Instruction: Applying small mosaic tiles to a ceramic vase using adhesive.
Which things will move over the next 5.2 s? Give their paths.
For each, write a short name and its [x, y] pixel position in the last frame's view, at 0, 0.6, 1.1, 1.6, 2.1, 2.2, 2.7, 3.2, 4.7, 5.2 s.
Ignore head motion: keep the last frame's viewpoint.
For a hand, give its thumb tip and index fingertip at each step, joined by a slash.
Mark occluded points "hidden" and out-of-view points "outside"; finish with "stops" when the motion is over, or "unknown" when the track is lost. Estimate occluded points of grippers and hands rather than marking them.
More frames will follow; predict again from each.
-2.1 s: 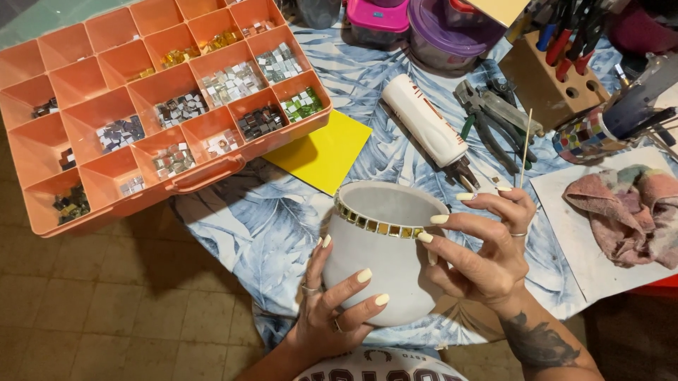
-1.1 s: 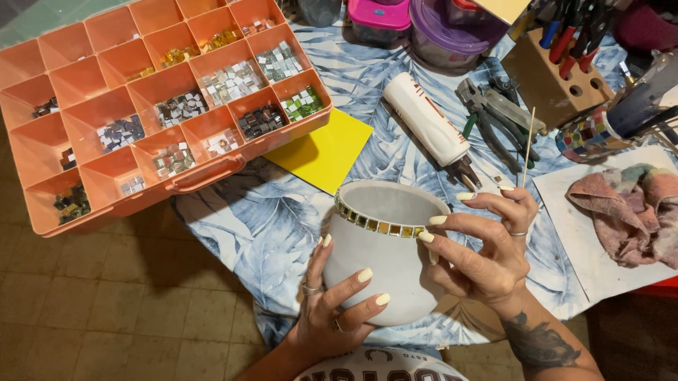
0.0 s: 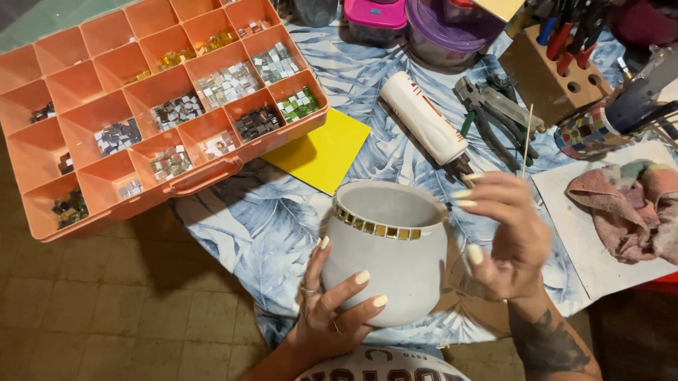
gray ceramic vase: [385, 254] [389, 263] [412, 263] [427, 278] [437, 283] [437, 284] [433, 279] [416, 290] [436, 287] [434, 287]
left hand: [362, 309]/[378, 304] [367, 317]/[381, 312] [441, 325]/[440, 318] [464, 339]/[475, 335] [484, 348]/[491, 338] [481, 348]/[490, 338] [446, 349]/[408, 332] [403, 360]/[358, 311] [442, 355]/[420, 327] [441, 352]/[417, 329]
right hand: [473, 246]/[467, 211] [448, 201]/[442, 240] [467, 167]/[462, 224] [483, 170]/[472, 230] [580, 234]/[542, 217] [539, 262]/[502, 238] [486, 323]/[491, 257] [435, 344]/[483, 277] [466, 318]/[469, 295] [466, 317]/[467, 294]

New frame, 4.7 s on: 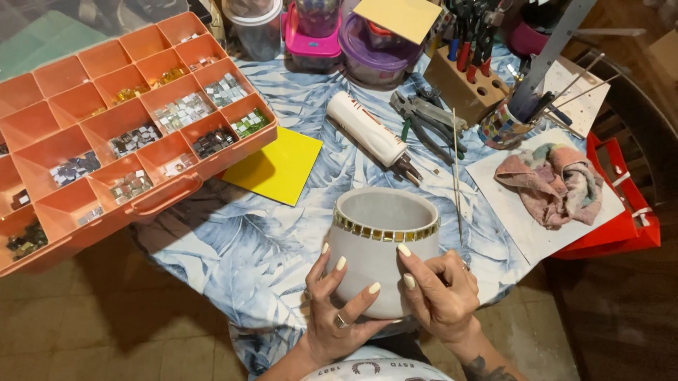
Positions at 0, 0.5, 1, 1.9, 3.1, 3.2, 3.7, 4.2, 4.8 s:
gray ceramic vase: [383, 254] [382, 254] [383, 254] [410, 255] [369, 256] [364, 256] [353, 254] [363, 255] [363, 259]
left hand: [401, 317]/[374, 289] [399, 315]/[371, 291] [398, 312]/[375, 289] [428, 315]/[432, 302] [334, 300]/[339, 289] [334, 298]/[332, 286] [349, 297]/[298, 265] [352, 305]/[314, 274] [365, 311]/[319, 278]
right hand: [410, 274]/[408, 252] [410, 273]/[408, 253] [421, 283]/[418, 258] [479, 272]/[467, 247] [390, 316]/[395, 279] [378, 318]/[385, 283] [375, 328]/[398, 285] [416, 269]/[392, 231] [417, 275]/[397, 225]

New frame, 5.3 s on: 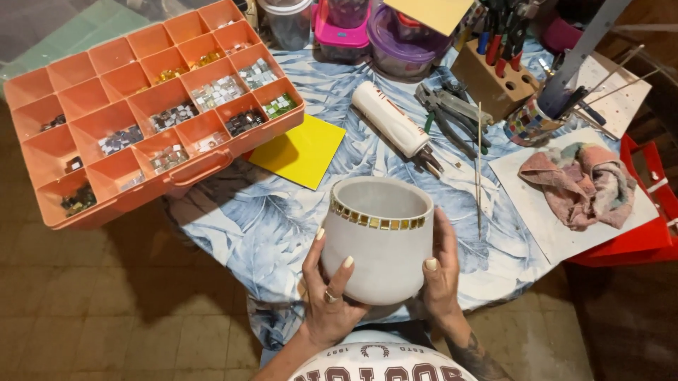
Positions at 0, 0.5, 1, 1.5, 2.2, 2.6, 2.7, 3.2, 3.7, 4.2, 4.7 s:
gray ceramic vase: [377, 241] [374, 235] [387, 229] [378, 226] [380, 229] [377, 226] stops
left hand: [384, 289]/[347, 265] [380, 282]/[337, 251] [383, 284]/[340, 236] [382, 275]/[357, 251] [379, 278]/[358, 257] [388, 285]/[354, 252] [386, 283]/[356, 249] [383, 273]/[358, 244] [384, 271]/[364, 246] [380, 271]/[361, 244] [378, 268]/[362, 244]
right hand: [430, 262]/[438, 209] [419, 272]/[425, 211] [401, 272]/[447, 212] [402, 273]/[434, 215] [426, 200]/[422, 178] [421, 199]/[420, 190] [421, 198]/[421, 189] [451, 168]/[449, 170] [455, 184]/[460, 177] [407, 204]/[412, 196] [404, 202]/[400, 189]

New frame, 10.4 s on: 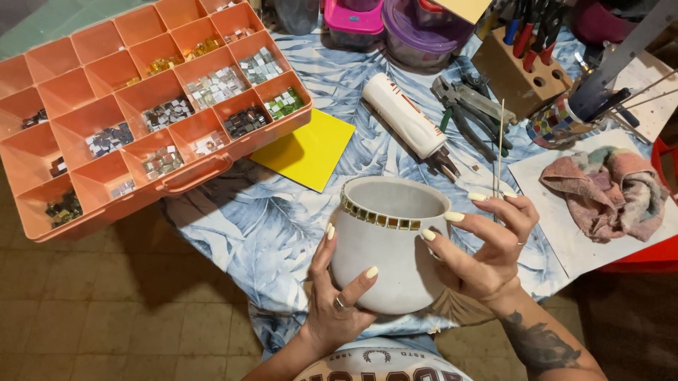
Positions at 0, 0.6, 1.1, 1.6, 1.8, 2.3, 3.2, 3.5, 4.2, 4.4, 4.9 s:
long wooden skewer: [499, 175] [499, 175] [499, 175] [499, 175] [499, 175] [499, 175] [567, 272] [564, 271] [529, 293] [527, 295] [524, 295]
right hand: [436, 246]/[426, 239] [430, 235]/[419, 233] [429, 232]/[419, 234] [426, 232]/[417, 235] [428, 232]/[417, 235] [497, 175]/[511, 171] [567, 283]/[519, 260] [532, 272]/[508, 247] [469, 265]/[447, 246] [465, 265]/[444, 248] [461, 264]/[440, 255]

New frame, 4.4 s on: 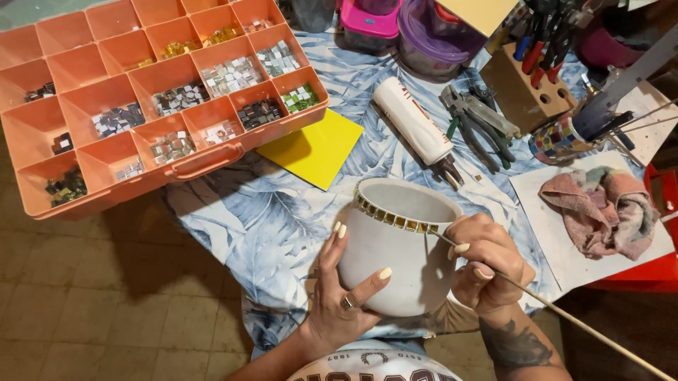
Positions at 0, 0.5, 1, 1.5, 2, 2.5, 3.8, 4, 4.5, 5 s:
long wooden skewer: [546, 303] [542, 301] [529, 302] [523, 304] [523, 301] [521, 302] [516, 191] [511, 188] stops
left hand: [387, 292]/[383, 274] [384, 288]/[383, 273] [395, 291]/[381, 272] [393, 289]/[383, 272] [395, 291]/[381, 272] [390, 290]/[381, 272] [386, 290]/[388, 273] [386, 290]/[386, 273] [391, 289]/[376, 270] [392, 294]/[405, 292]
right hand: [484, 270]/[459, 253] [481, 269]/[454, 260] [473, 270]/[452, 253] [466, 265]/[450, 253] [466, 262]/[451, 248] [466, 263]/[448, 250] [510, 230]/[515, 242] [509, 218]/[518, 215] [473, 198]/[445, 222] [476, 199]/[453, 222]

